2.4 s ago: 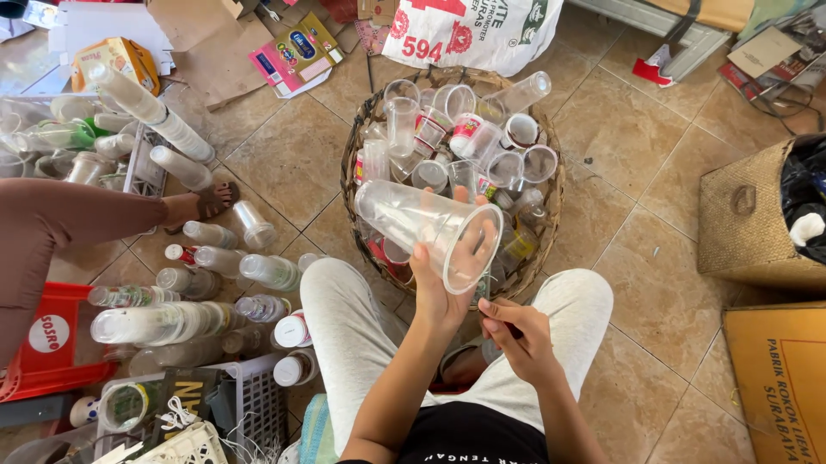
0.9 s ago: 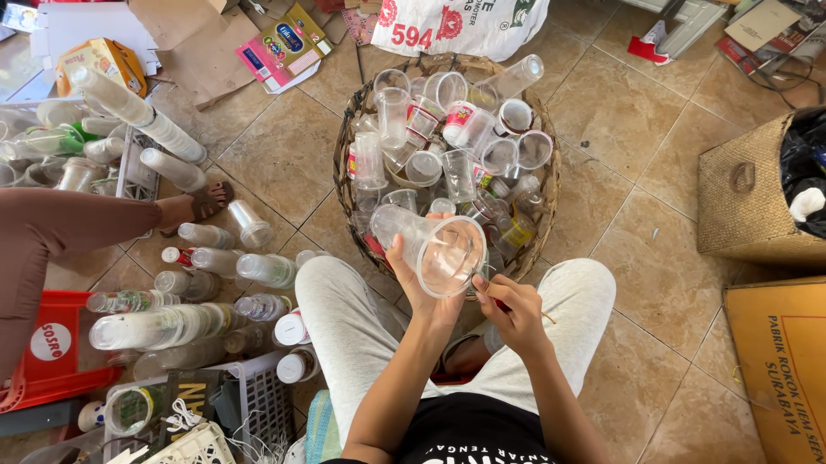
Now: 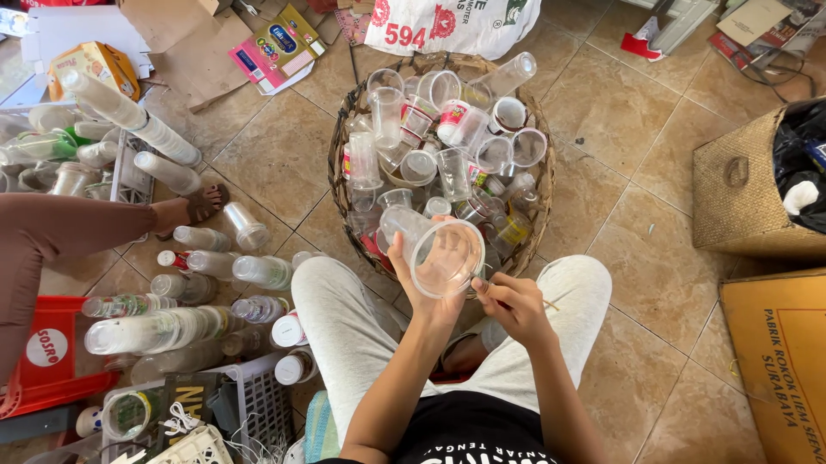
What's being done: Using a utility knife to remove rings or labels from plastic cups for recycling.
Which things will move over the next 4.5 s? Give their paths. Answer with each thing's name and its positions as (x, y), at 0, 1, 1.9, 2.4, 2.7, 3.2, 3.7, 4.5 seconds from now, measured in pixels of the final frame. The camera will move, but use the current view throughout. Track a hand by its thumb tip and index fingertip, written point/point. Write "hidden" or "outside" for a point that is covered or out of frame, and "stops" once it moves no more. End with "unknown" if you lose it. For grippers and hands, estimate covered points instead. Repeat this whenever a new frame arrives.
tall clear plastic cup: (431, 249) (434, 252) (434, 257) (399, 253) (391, 250) (381, 248) (382, 248) (396, 248)
red utility knife: (503, 299) (503, 295) (516, 285) (500, 295) (492, 287) (495, 288) (505, 301) (513, 300)
left hand: (395, 231)/(436, 216) (396, 232)/(440, 228) (396, 231)/(440, 227) (361, 228)/(404, 220) (354, 228)/(395, 219) (341, 227)/(385, 216) (342, 226)/(385, 213) (358, 222)/(402, 215)
right hand: (478, 291)/(479, 297) (477, 296)/(469, 288) (497, 281)/(493, 264) (468, 291)/(465, 286) (466, 288)/(469, 282) (467, 268)/(464, 258) (492, 270)/(475, 252) (495, 278)/(492, 267)

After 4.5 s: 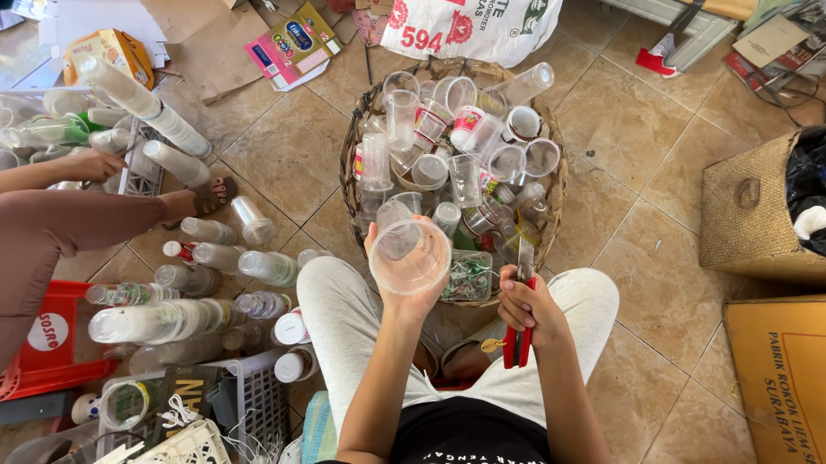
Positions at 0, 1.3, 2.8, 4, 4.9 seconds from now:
tall clear plastic cup: (407, 249) (458, 214) (418, 243) (422, 259) (425, 249)
red utility knife: (521, 307) (520, 298) (500, 301) (499, 285) (496, 287)
left hand: (369, 221)/(414, 216) (491, 281)/(444, 203) (467, 285)/(422, 230) (485, 296)/(425, 237) (483, 285)/(427, 226)
right hand: (505, 284)/(502, 273) (498, 272)/(494, 271) (479, 300)/(473, 286) (504, 264)/(497, 252) (497, 282)/(491, 276)

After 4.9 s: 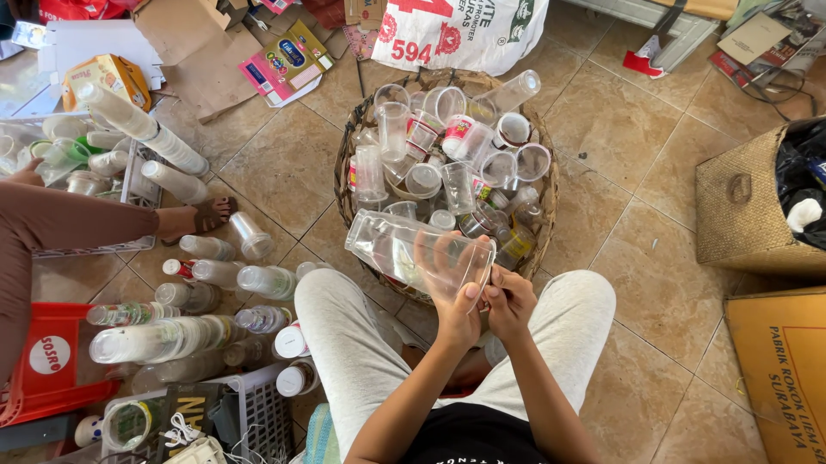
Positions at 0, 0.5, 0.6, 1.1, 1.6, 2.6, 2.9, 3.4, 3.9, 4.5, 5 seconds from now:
tall clear plastic cup: (421, 255) (429, 265) (421, 254) (419, 249) (416, 249) (429, 240) (428, 246) (432, 250) (430, 238) (448, 237) (436, 242)
red utility knife: (493, 291) (508, 280) (495, 296) (490, 290) (487, 282) (488, 292) (498, 284) (503, 278) (500, 299) (487, 295) (503, 277)
left hand: (479, 289)/(422, 233) (490, 307)/(423, 234) (480, 299)/(423, 230) (469, 286)/(425, 231) (458, 281)/(421, 235) (450, 270)/(472, 242) (463, 282)/(445, 237) (471, 287)/(441, 234) (454, 292)/(450, 226) (432, 248)/(469, 236) (470, 273)/(442, 228)
right hand: (494, 286)/(488, 281) (513, 271)/(502, 274) (495, 287)/(492, 289) (482, 284)/(478, 280) (481, 273)/(478, 257) (469, 288)/(466, 277) (497, 273)/(489, 254) (511, 266)/(497, 268) (482, 291)/(478, 284) (468, 281)/(463, 270) (498, 265)/(491, 256)

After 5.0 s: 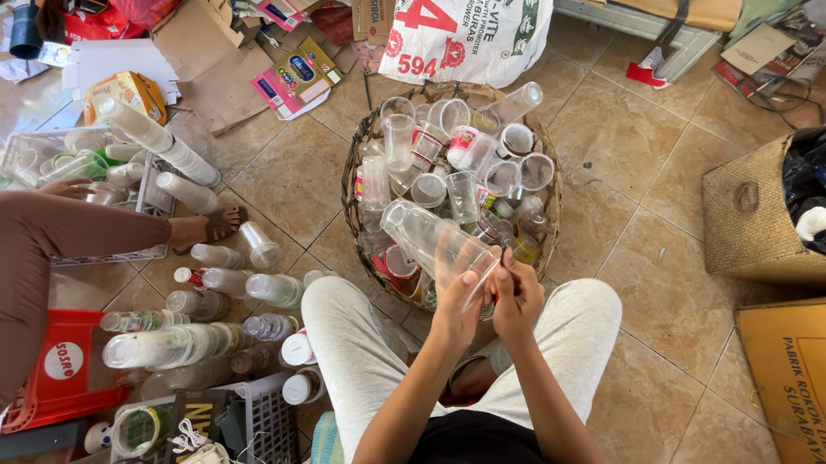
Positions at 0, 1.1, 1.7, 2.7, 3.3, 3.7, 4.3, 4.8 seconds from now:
tall clear plastic cup: (440, 249) (432, 246) (375, 237) (365, 236) (394, 241) (401, 240) (392, 242) (393, 256)
red utility knife: (506, 284) (496, 284) (512, 298) (511, 313) (510, 298) (512, 324) (490, 337) (489, 335)
left hand: (473, 278)/(447, 235) (459, 270)/(436, 234) (393, 248)/(380, 223) (378, 243)/(370, 221) (379, 248)/(415, 222) (382, 259)/(422, 218) (424, 281)/(387, 200) (402, 283)/(392, 216)
right hand: (502, 271)/(495, 262) (478, 274)/(476, 261) (521, 253)/(508, 253) (479, 277)/(481, 279) (518, 268)/(501, 274) (516, 281)/(500, 276) (476, 336)/(469, 327) (476, 342)/(465, 328)

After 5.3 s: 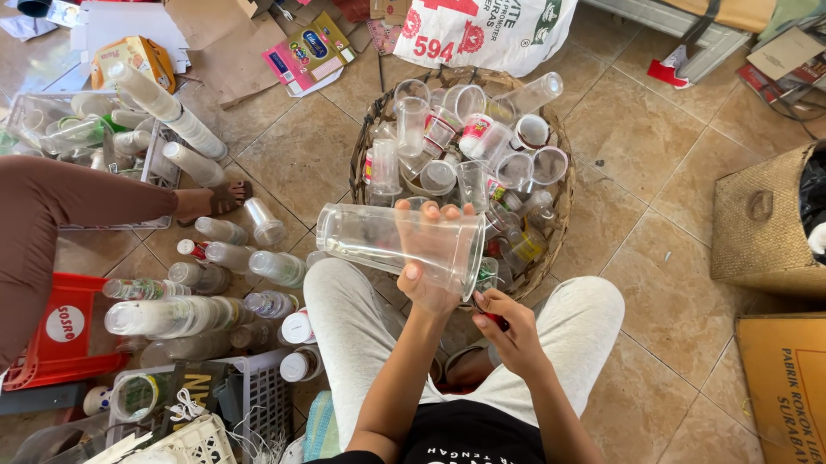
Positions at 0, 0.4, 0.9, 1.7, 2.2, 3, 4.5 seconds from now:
tall clear plastic cup: (403, 242) (413, 239) (430, 226) (440, 240) (446, 242) (425, 240) (405, 225)
red utility knife: (494, 318) (502, 309) (505, 307) (516, 271) (505, 299) (510, 279) (501, 276)
left hand: (415, 271)/(402, 199) (406, 255)/(413, 200) (392, 229)/(434, 200) (414, 231)/(443, 215) (415, 224)/(442, 227) (407, 221)/(431, 218) (449, 230)/(370, 203)
right hand: (474, 317)/(466, 300) (483, 307)/(480, 284) (484, 303)/(483, 288) (503, 260)/(501, 256) (486, 298)/(482, 285) (486, 273)/(505, 246) (478, 278)/(487, 264)

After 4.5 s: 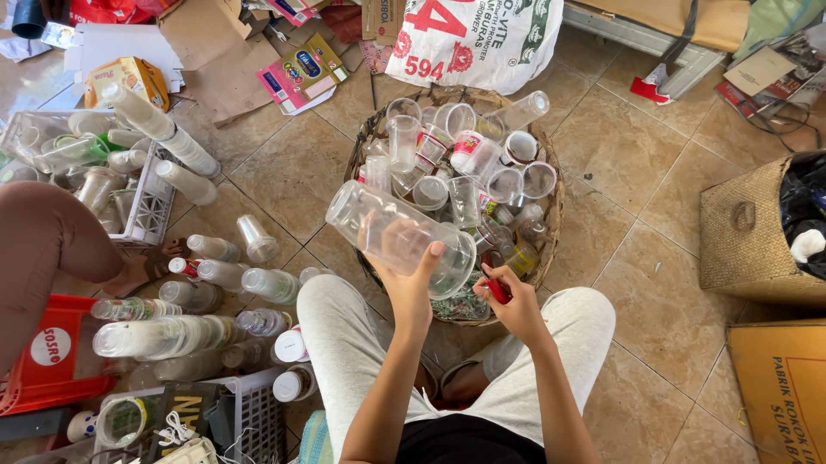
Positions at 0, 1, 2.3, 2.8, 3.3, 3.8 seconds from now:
tall clear plastic cup: (401, 238) (447, 261) (271, 375) (197, 385) (107, 331) (148, 330)
red utility knife: (497, 287) (499, 310) (439, 288) (424, 292) stops
left hand: (445, 243)/(366, 218) (448, 249)/(461, 247) (256, 395)/(253, 368) (197, 389)/(169, 388) (137, 324)/(56, 356) (157, 323)/(117, 325)
right hand: (474, 290)/(483, 276) (475, 307)/(477, 306) (425, 294)/(435, 294) (412, 300)/(417, 294) stops

